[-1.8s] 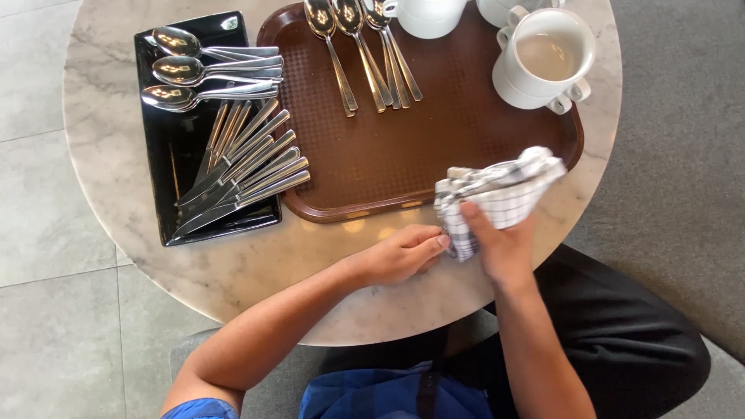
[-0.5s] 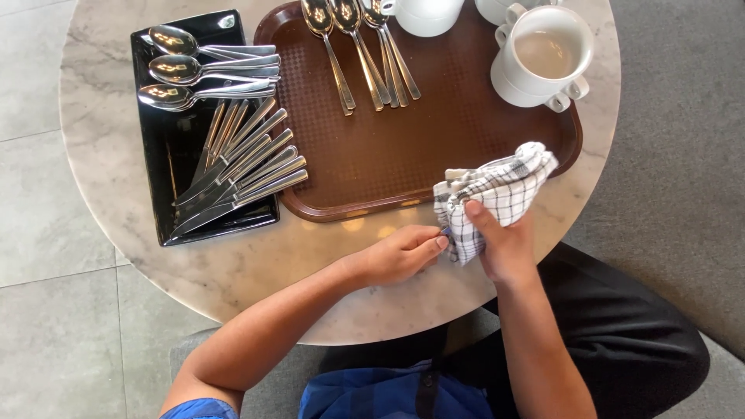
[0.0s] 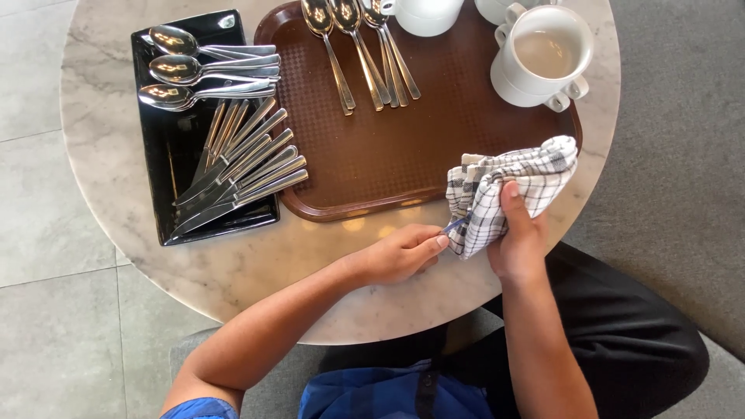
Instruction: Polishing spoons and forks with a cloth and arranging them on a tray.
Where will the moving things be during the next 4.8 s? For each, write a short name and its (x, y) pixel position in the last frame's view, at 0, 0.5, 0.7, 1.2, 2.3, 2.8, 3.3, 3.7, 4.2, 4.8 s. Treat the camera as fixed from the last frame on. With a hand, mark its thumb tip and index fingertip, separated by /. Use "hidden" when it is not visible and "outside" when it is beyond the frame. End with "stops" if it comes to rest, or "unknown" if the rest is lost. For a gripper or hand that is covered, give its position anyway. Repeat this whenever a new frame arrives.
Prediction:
white checkered cloth: (506, 189) (433, 115) (418, 118) (453, 116) (460, 120) (446, 127) (433, 139) (462, 125) (499, 109) (490, 111)
silver spoon: (459, 222) (408, 180) (413, 179) (424, 178) (417, 186) (411, 195) (404, 183) (396, 171) (418, 166) (292, 185)
left hand: (447, 239)/(426, 259) (406, 192)/(400, 214) (406, 188)/(400, 207) (421, 194)/(416, 213) (414, 201)/(403, 222) (409, 205)/(399, 226) (414, 205)/(402, 226) (379, 177)/(393, 206) (407, 195)/(414, 168) (299, 170)/(344, 177)
right hand: (507, 176)/(514, 152) (410, 123)/(413, 117) (389, 146)/(407, 130) (456, 116)/(453, 103) (443, 132)/(462, 145) (433, 157)/(445, 134) (406, 180)/(436, 139) (439, 145)/(441, 132) (481, 112)/(487, 102) (487, 94)/(500, 71)

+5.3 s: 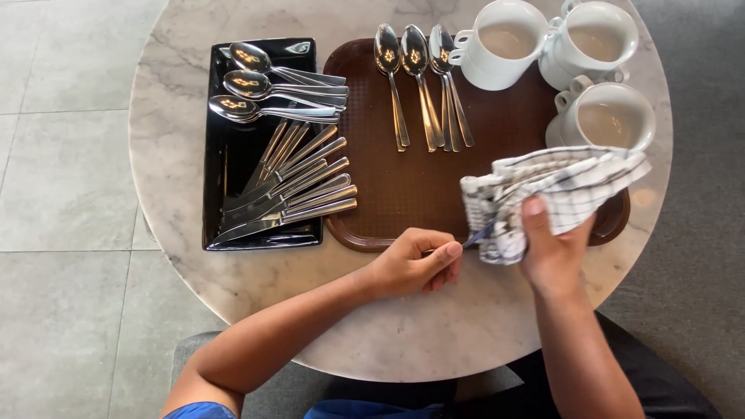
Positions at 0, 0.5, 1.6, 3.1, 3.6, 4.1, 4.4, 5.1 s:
white checkered cloth: (547, 194) (483, 213) (535, 198) (493, 211) (544, 202) (496, 215) (513, 210) (537, 205)
silver spoon: (480, 236) (441, 254) (469, 245) (439, 255) (473, 245) (439, 259) (443, 259) (464, 244)
left hand: (461, 247)/(457, 276) (462, 255)/(448, 285) (454, 254)/(444, 279) (456, 254)/(441, 283) (456, 254)/(444, 281) (452, 259)/(440, 285) (455, 256)/(445, 281) (455, 246)/(453, 258)
right hand: (523, 190)/(555, 149) (525, 202)/(558, 168) (496, 200)/(547, 155) (486, 208)/(518, 163) (518, 209)/(546, 165) (493, 213)/(512, 170) (476, 232)/(493, 187) (491, 211)/(514, 185)

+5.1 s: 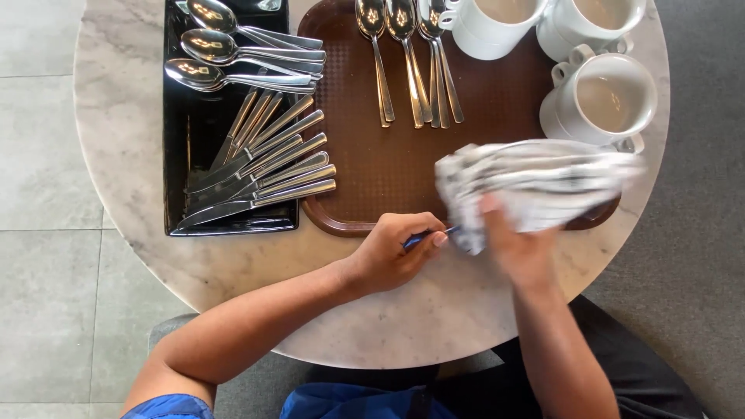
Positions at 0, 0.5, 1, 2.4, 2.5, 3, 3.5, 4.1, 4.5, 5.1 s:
white checkered cloth: (530, 189) (504, 190) (548, 185) (496, 187) (490, 188) (491, 184) (527, 181) (497, 194) (532, 186) (478, 191)
silver spoon: (452, 230) (428, 228) (462, 226) (427, 228) (425, 227) (427, 227) (451, 222) (430, 228) (452, 226) (426, 226)
right hand: (481, 195)/(506, 167) (464, 196)/(483, 157) (504, 184)/(542, 146) (448, 201)/(462, 166) (452, 196)/(463, 162) (457, 201)/(464, 178) (497, 181)/(512, 153) (453, 201)/(466, 172) (501, 191)/(520, 161) (440, 200)/(442, 176)

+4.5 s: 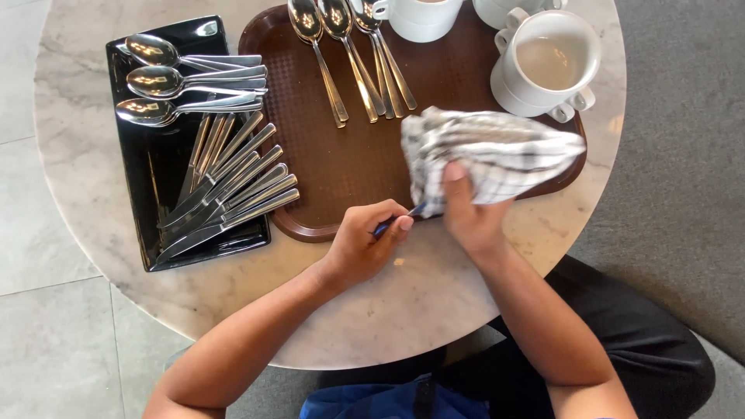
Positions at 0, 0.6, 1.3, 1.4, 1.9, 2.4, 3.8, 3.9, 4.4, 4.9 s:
white checkered cloth: (484, 157) (434, 172) (439, 167) (489, 152) (424, 174) (479, 155) (485, 228) (482, 234) (485, 236) (468, 231)
silver spoon: (417, 211) (391, 216) (391, 215) (420, 205) (415, 181) (415, 207) (393, 180) (401, 186) (411, 196) (422, 254)
left hand: (406, 215)/(404, 233) (402, 211)/(400, 232) (400, 212)/(402, 229) (403, 215)/(406, 233) (399, 213)/(397, 229) (402, 211)/(406, 233) (377, 203)/(387, 232) (383, 208)/(390, 238) (393, 216)/(397, 242) (430, 259)/(434, 259)
right hand: (456, 167)/(468, 134) (398, 187)/(396, 163) (414, 178)/(410, 160) (459, 161)/(474, 123) (382, 200)/(395, 159) (439, 165)/(451, 133) (465, 232)/(486, 211) (460, 238)/(481, 218) (474, 242)/(504, 214) (468, 227)/(459, 222)

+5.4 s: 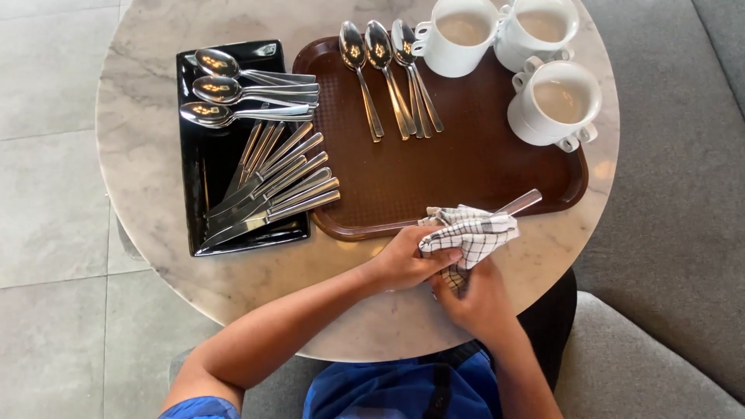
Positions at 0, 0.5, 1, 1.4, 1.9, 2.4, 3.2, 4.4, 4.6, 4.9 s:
white checkered cloth: (469, 239) (471, 246) (473, 251) (474, 253) (468, 243) (547, 253) (532, 251) (485, 258) (499, 254) (487, 256)
silver spoon: (483, 222) (489, 225) (490, 226) (490, 228) (495, 248) (483, 266) (481, 263) (486, 256) (459, 264) (485, 257)
left hand: (460, 250)/(461, 245) (459, 257)/(452, 261) (460, 260)/(451, 263) (462, 263)/(451, 266) (472, 268)/(454, 272) (460, 269)/(454, 282) (454, 269)/(444, 278) (457, 270)/(443, 273) (453, 271)/(446, 275) (453, 273)/(438, 273)
right hand: (421, 270)/(448, 238) (397, 367)/(398, 348) (397, 394)/(409, 391) (541, 371)/(531, 339) (462, 256)/(453, 262) (548, 250)/(562, 235) (542, 244)/(559, 232) (466, 261)/(483, 243) (473, 258)/(483, 249) (462, 264)/(476, 247)

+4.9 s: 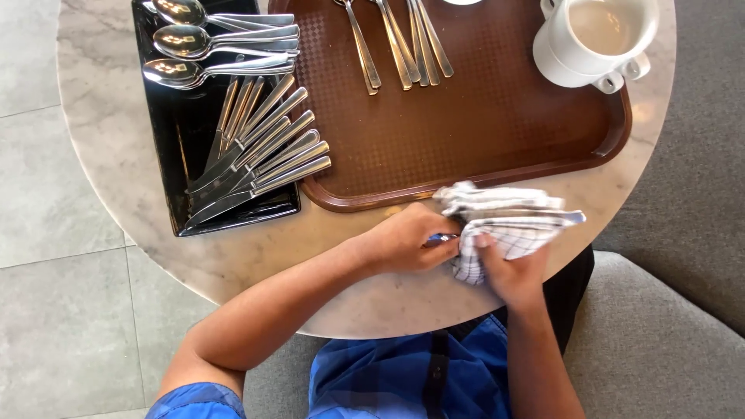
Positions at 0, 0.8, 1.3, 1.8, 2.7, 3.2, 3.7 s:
white checkered cloth: (503, 225) (513, 226) (533, 221) (553, 218) (536, 222) (625, 162) (543, 134)
silver spoon: (501, 227) (460, 238) (476, 240) (492, 238) (477, 239) (464, 165) (473, 184)
left hand: (463, 246)/(446, 247) (468, 246)/(442, 247) (467, 247)/(447, 251) (465, 245)/(447, 251) (466, 248)/(450, 252) (435, 193)/(441, 212) (449, 203)/(449, 209)
right hand: (474, 234)/(490, 214) (534, 209)/(565, 196) (506, 223)/(561, 208) (543, 203)/(558, 191) (554, 209)/(567, 197) (589, 160)/(667, 148) (492, 208)/(496, 151)

